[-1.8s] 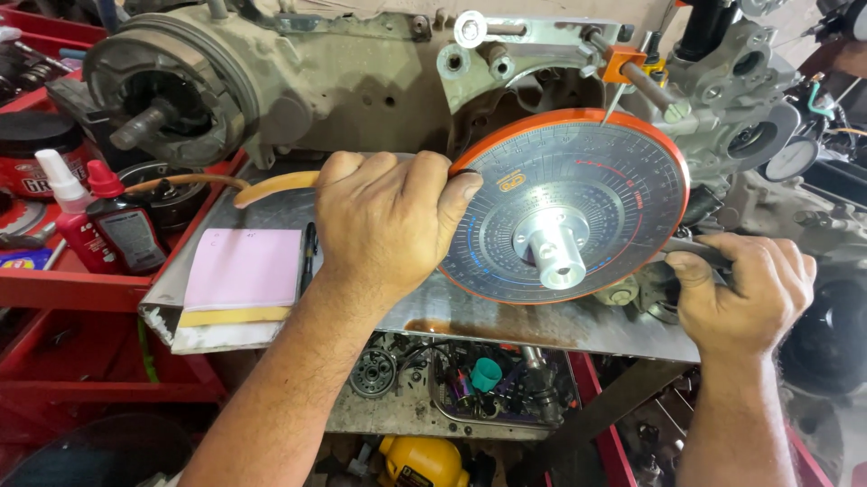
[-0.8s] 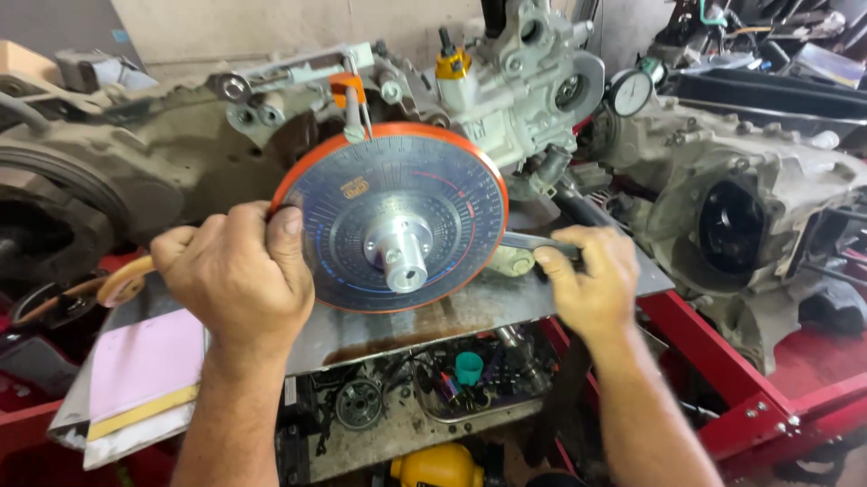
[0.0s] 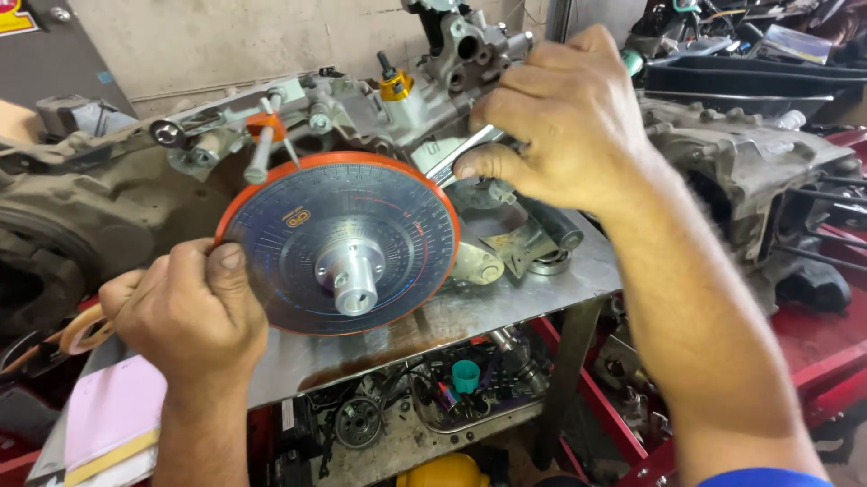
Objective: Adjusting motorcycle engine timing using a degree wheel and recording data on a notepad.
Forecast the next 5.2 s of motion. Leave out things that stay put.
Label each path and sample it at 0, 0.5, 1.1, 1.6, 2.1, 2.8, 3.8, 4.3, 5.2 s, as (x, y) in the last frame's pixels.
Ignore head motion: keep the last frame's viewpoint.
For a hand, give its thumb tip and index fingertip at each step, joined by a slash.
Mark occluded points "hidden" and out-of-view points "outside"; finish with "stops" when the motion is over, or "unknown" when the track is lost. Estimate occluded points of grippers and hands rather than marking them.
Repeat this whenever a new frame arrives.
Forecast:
steel wrench: (467, 152) (480, 265) (492, 250) (450, 149) (488, 194) (480, 262) (473, 180) (484, 243) (479, 267)
right hand: (457, 180)/(493, 127) (477, 272)/(491, 259) (490, 255)/(506, 248) (459, 158)/(476, 112) (489, 206)/(507, 180) (472, 265)/(489, 263) (472, 191)/(499, 157) (477, 249)/(497, 235) (466, 272)/(487, 269)

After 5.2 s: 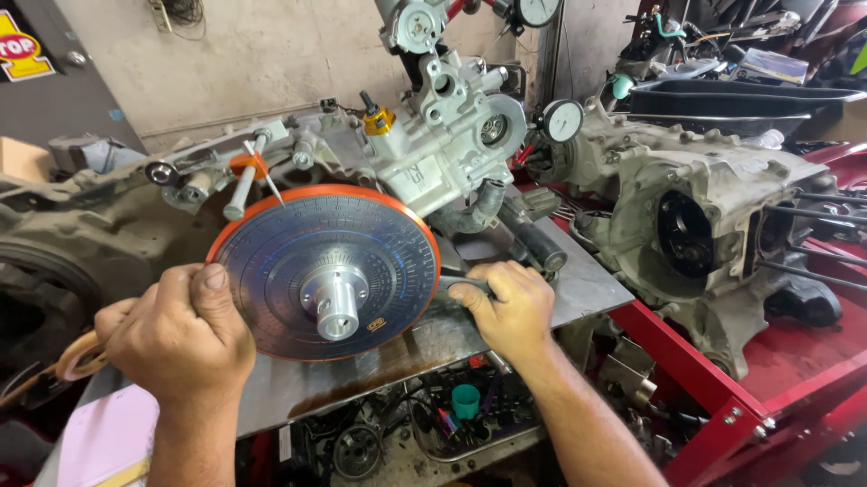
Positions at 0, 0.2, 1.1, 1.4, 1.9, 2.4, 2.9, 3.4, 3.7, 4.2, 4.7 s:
orange-rimmed degree wheel: (325, 273) (321, 273) (314, 275) (316, 277) (315, 278) (314, 278) (315, 278) (307, 277) (281, 279) (334, 273) (328, 274)
steel wrench: (463, 283) (459, 287) (457, 299) (454, 300) (454, 302) (453, 303) (453, 302) (449, 299) (446, 297) (447, 297) (436, 296)
left hand: (208, 269)/(211, 282) (203, 270)/(210, 284) (198, 273)/(201, 286) (197, 273)/(200, 286) (196, 274)/(202, 286) (195, 275)/(199, 289) (197, 274)/(202, 289) (190, 272)/(193, 291) (171, 271)/(168, 295) (288, 221)/(304, 235) unknown
right hand: (450, 288)/(471, 285) (449, 289)/(468, 285) (456, 300)/(471, 294) (455, 303)/(471, 296) (455, 306)/(470, 300) (455, 308)/(472, 302) (455, 307)/(470, 302) (454, 302)/(472, 299) (453, 302)/(479, 304) (454, 304)/(482, 305) (445, 306)/(472, 305)

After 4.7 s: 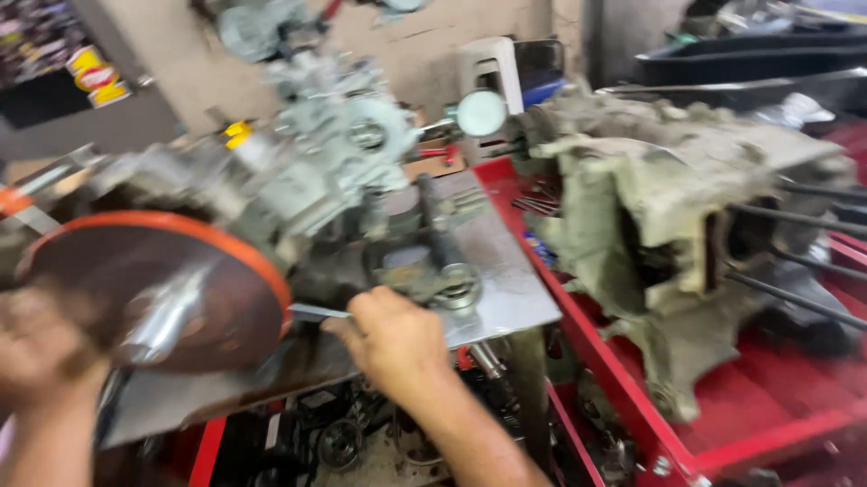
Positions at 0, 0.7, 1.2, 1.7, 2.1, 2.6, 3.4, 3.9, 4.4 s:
orange-rimmed degree wheel: (183, 290) (209, 281) (208, 281) (208, 285) (211, 283) (207, 284) (204, 278) (214, 281) hidden
steel wrench: (318, 314) (319, 321) (324, 315) (323, 315) (326, 317) (331, 315) (332, 312) (339, 338) (339, 338)
right hand: (330, 324)/(365, 322) (357, 317)/(373, 317) (362, 314)/(373, 315) (364, 317)/(373, 317) (367, 315)/(376, 316) (371, 313)/(382, 313) (375, 307)/(383, 299) (401, 309)/(403, 301) (450, 416)/(457, 400)

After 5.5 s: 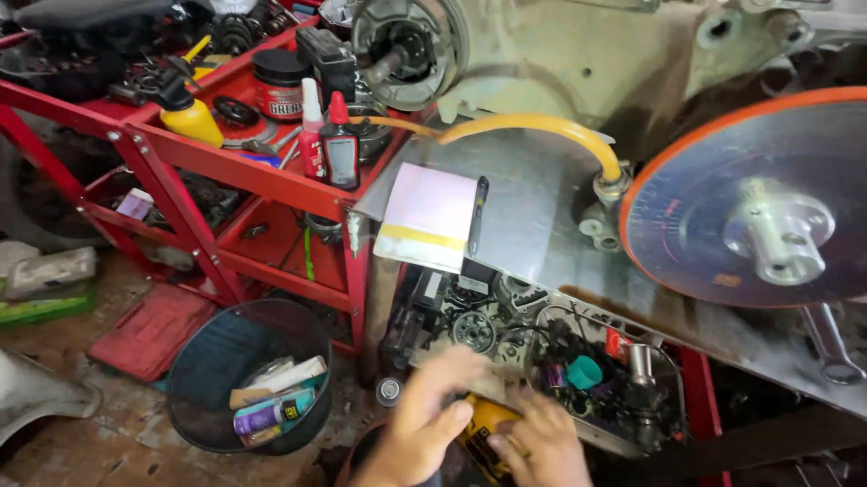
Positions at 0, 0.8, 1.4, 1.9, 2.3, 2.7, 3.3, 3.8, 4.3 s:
pink notepad: (427, 216) (405, 222) (413, 214) (409, 220) (423, 229) (424, 227) (421, 233) stops
black pen: (477, 214) (476, 205) (475, 197) (451, 162) (431, 170) (438, 160) stops
left hand: (462, 392)/(464, 345) (443, 284)/(404, 234) (453, 293)/(420, 239) (445, 282)/(418, 241) (429, 292)/(391, 204) (402, 284)/(388, 216) (396, 268)/(382, 217) stops
right hand: (488, 441)/(497, 412) (463, 214)/(496, 217) (466, 219)/(464, 214) (403, 177)/(396, 165) (409, 188)/(406, 171) (408, 193)/(409, 180) (400, 196)/(405, 185) stops

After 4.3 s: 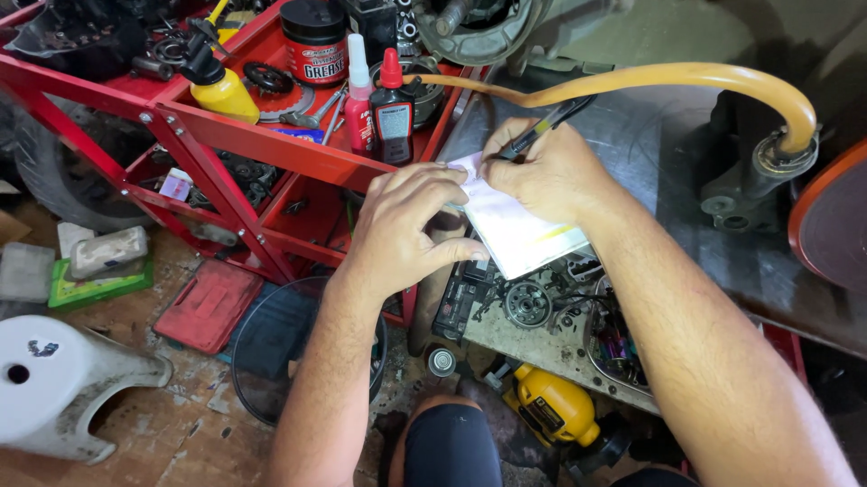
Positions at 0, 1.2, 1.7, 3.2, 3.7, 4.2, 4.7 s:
orange-rimmed degree wheel: (837, 230) (837, 230) (837, 230) outside outside outside outside
pink notepad: (518, 219) (532, 193) (518, 187) (685, 226) stops
black pen: (539, 130) (595, 204) (759, 221) stops
left hand: (489, 258)/(466, 201) (482, 206)/(479, 169) (479, 200)/(473, 170) outside outside outside outside
right hand: (479, 173)/(485, 158) (593, 254)/(589, 249) (629, 298)/(661, 253) outside outside outside outside

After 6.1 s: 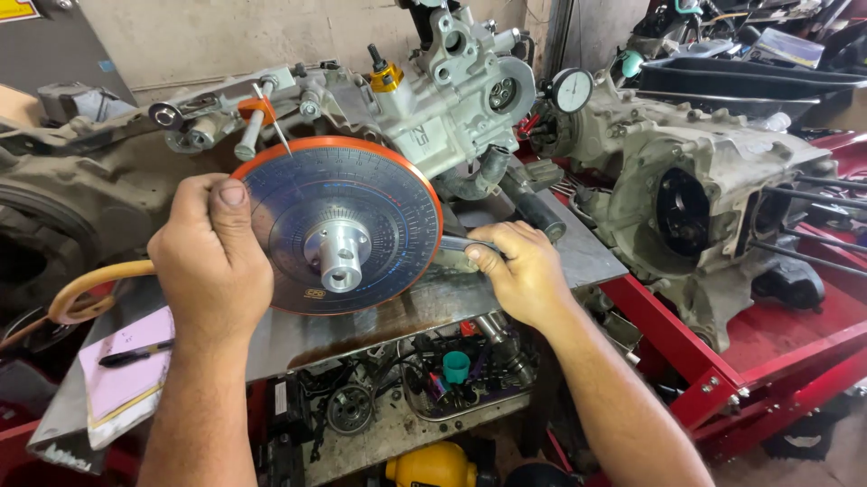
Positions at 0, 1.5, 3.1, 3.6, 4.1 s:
orange-rimmed degree wheel: (335, 226) (310, 227) hidden hidden (274, 235)
steel wrench: (465, 245) (461, 200) (464, 196) (487, 195) (474, 197)
left hand: (229, 187)/(238, 197) (199, 182)/(211, 198) unknown
right hand: (470, 250)/(471, 241) (478, 202)/(487, 191) (477, 189)/(485, 181) (488, 194)/(514, 191) (477, 202)/(492, 178)

